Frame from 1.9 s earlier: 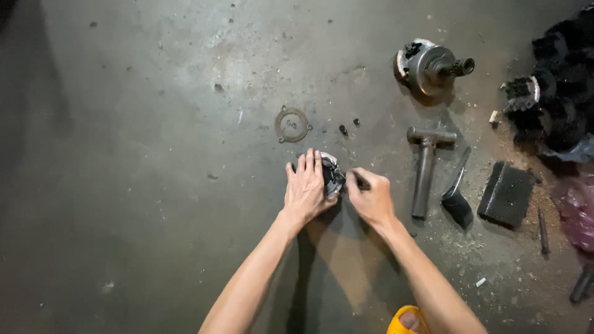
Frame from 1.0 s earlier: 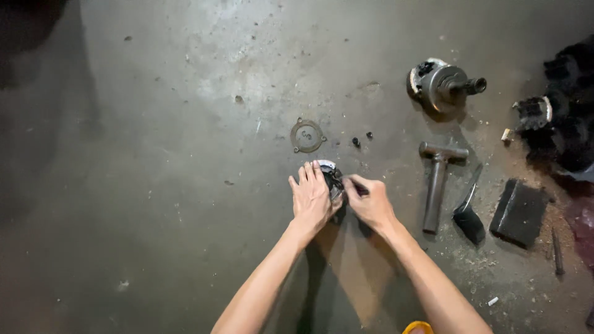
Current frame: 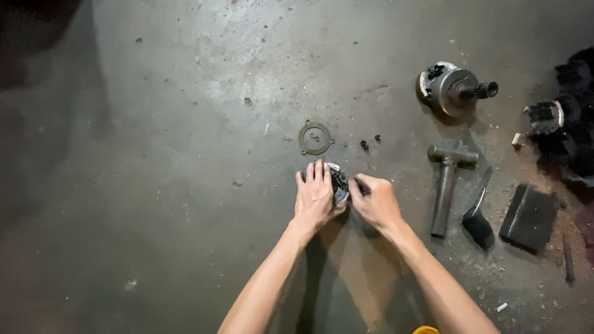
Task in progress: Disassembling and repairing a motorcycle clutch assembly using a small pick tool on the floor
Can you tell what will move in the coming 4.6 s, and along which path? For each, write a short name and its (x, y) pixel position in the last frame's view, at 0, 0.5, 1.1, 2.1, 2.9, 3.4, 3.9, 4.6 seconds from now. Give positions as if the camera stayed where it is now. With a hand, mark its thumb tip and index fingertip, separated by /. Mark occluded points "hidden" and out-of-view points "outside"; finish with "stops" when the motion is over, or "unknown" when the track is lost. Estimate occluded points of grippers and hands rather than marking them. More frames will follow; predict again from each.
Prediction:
flat metal ring with three tabs: (316, 138) (316, 138) (311, 132) (325, 196) (326, 192) (326, 192) (330, 185) (330, 185)
metal pliers: (359, 186) (393, 177) (399, 190) (399, 190) (399, 190) (399, 190) (386, 188) (406, 192)
left hand: (341, 207)/(324, 165) (332, 206)/(311, 165) (319, 209)/(306, 184) (300, 189)/(300, 186) (306, 188)/(304, 189) (305, 190)/(302, 191) (286, 163)/(289, 164) (306, 142)/(301, 142)
right hand: (351, 182)/(352, 190) (382, 184)/(396, 189) (319, 131)/(326, 123) (340, 193)/(347, 185) (340, 187)/(347, 184) (340, 190)/(349, 185) (364, 200)/(372, 190) (401, 191)/(415, 183)

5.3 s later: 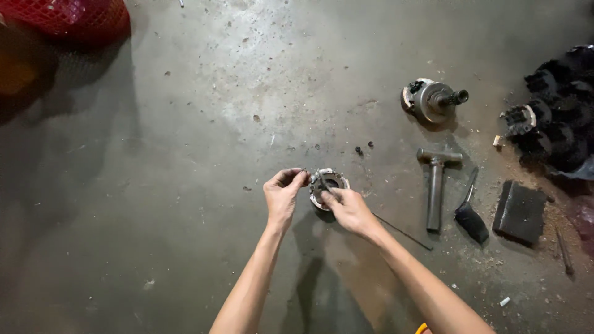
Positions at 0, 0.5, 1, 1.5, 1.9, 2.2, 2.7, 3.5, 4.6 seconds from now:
metal pliers: (327, 188) (327, 191) (329, 186) (364, 226) (352, 217) stops
left hand: (305, 174)/(302, 171) (315, 180)/(314, 178) (319, 180)/(317, 179) (335, 214)/(323, 170) (333, 212)/(331, 166) (332, 213)/(331, 169) (278, 197)/(277, 196) (299, 199)/(294, 194) (336, 201)/(334, 201)
right hand: (323, 194)/(324, 207) (323, 195)/(333, 211) (329, 192)/(335, 210) (363, 233)/(367, 249) (350, 225)/(357, 238) (346, 223)/(351, 235) stops

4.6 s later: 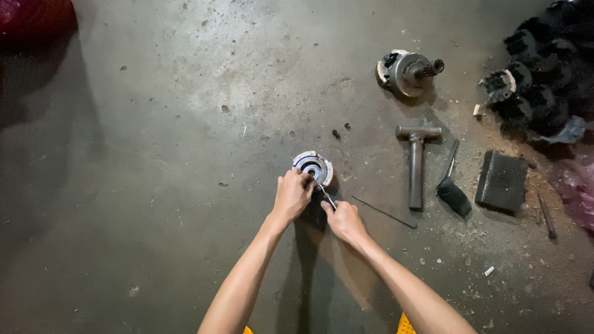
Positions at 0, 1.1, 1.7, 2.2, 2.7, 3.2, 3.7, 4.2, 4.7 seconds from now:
metal pliers: (328, 198) (349, 205) (360, 226) (368, 210) (341, 211) (338, 202) (335, 197) stops
left hand: (313, 184)/(311, 184) (313, 192)/(316, 182) (322, 169)/(321, 172) (290, 173)/(288, 167) (315, 200)/(312, 155) (317, 196)/(309, 151) (316, 194)/(306, 151) (271, 185)/(267, 184) (288, 177)/(288, 175)
right hand: (323, 204)/(331, 219) (347, 195)/(351, 211) (355, 222)/(358, 229) (358, 216)/(358, 219) (341, 218)/(345, 232) (339, 211)/(346, 225) (328, 206)/(334, 218) stops

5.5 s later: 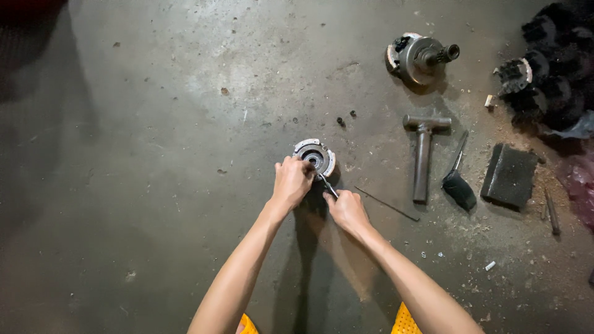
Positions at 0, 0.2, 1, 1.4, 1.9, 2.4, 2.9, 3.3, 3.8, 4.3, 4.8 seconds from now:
round three-shoe clutch assembly: (314, 161) (315, 160) (314, 161) (315, 162) (315, 161) (316, 153) (305, 150) stops
flat metal ring with three tabs: (314, 160) (315, 160) (314, 160) (315, 161) (314, 160) (316, 153) (305, 150) stops
metal pliers: (329, 187) (331, 187) (331, 188) (331, 186) (331, 186) (347, 190) (347, 178) (347, 180) (341, 177) (324, 174) (335, 185)
left hand: (314, 174)/(312, 174) (314, 174)/(311, 173) (319, 183)/(315, 176) (316, 186)/(314, 176) (320, 185)/(316, 175) (311, 178)/(319, 171) (309, 176)/(317, 172) (311, 177)/(315, 172) (313, 171)/(317, 170) (281, 150)/(281, 143) (288, 122)/(291, 117)
right hand: (327, 197)/(331, 203) (328, 198)/(331, 204) (329, 198)/(333, 203) (329, 195)/(335, 206) (326, 194)/(334, 206) (338, 180)/(347, 196) (330, 183)/(345, 184) (331, 172)/(344, 175) (332, 175)/(348, 178) (327, 184)/(333, 186) (324, 198)/(322, 202)

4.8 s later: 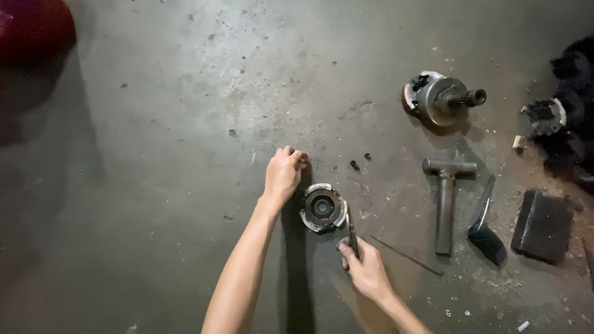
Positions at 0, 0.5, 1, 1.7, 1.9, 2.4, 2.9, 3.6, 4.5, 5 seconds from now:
round three-shoe clutch assembly: (323, 208) (323, 208) (323, 208) (323, 208) (323, 208) (323, 208) (337, 206) (340, 211) (334, 207) (333, 209)
flat metal ring with three tabs: (323, 206) (323, 206) (323, 206) (323, 206) (323, 206) (323, 206) (339, 205) (341, 211) (334, 206) (333, 208)
metal pliers: (353, 233) (340, 220) (317, 211) (323, 207) (322, 207) (397, 213) (376, 237) (349, 225) stops
left hand: (301, 164)/(304, 159) (299, 174)/(295, 169) (307, 202)/(305, 200) (310, 202)/(309, 201) (311, 202)/(310, 203) (286, 203)/(284, 199) (321, 232)/(337, 181) (332, 223)/(330, 169) (288, 200)/(282, 199) (302, 201)/(300, 197)
right hand: (342, 249)/(340, 251) (338, 225)/(332, 241) (318, 220)/(328, 239) (321, 217)/(330, 232) (324, 214)/(327, 232) (381, 217)/(381, 220) (372, 244)/(374, 256) (348, 235)/(354, 241) (343, 233)/(352, 249) (340, 234)/(347, 247)

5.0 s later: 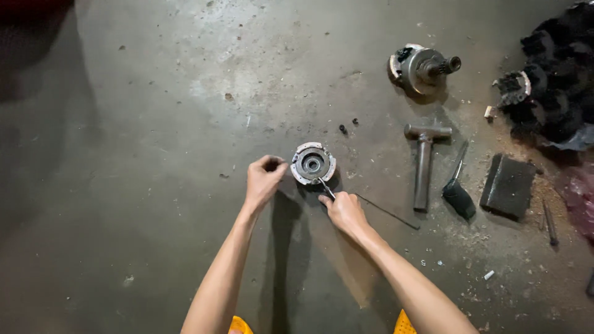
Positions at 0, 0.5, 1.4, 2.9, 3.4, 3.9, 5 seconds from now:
metal pliers: (328, 189) (325, 189) (328, 188) (356, 191) (356, 192) (344, 177) (341, 189)
left hand: (286, 167)/(284, 163) (309, 176)/(308, 174) (314, 184)/(313, 177) (317, 183)/(323, 179) (319, 182)/(325, 178) (301, 181)/(305, 172) (296, 136)/(293, 132)
right hand: (321, 199)/(328, 212) (324, 200)/(329, 208) (323, 201)/(330, 211) (339, 183)/(353, 184) (342, 186)/(357, 192) (339, 181)/(348, 187) (329, 198)/(325, 194)

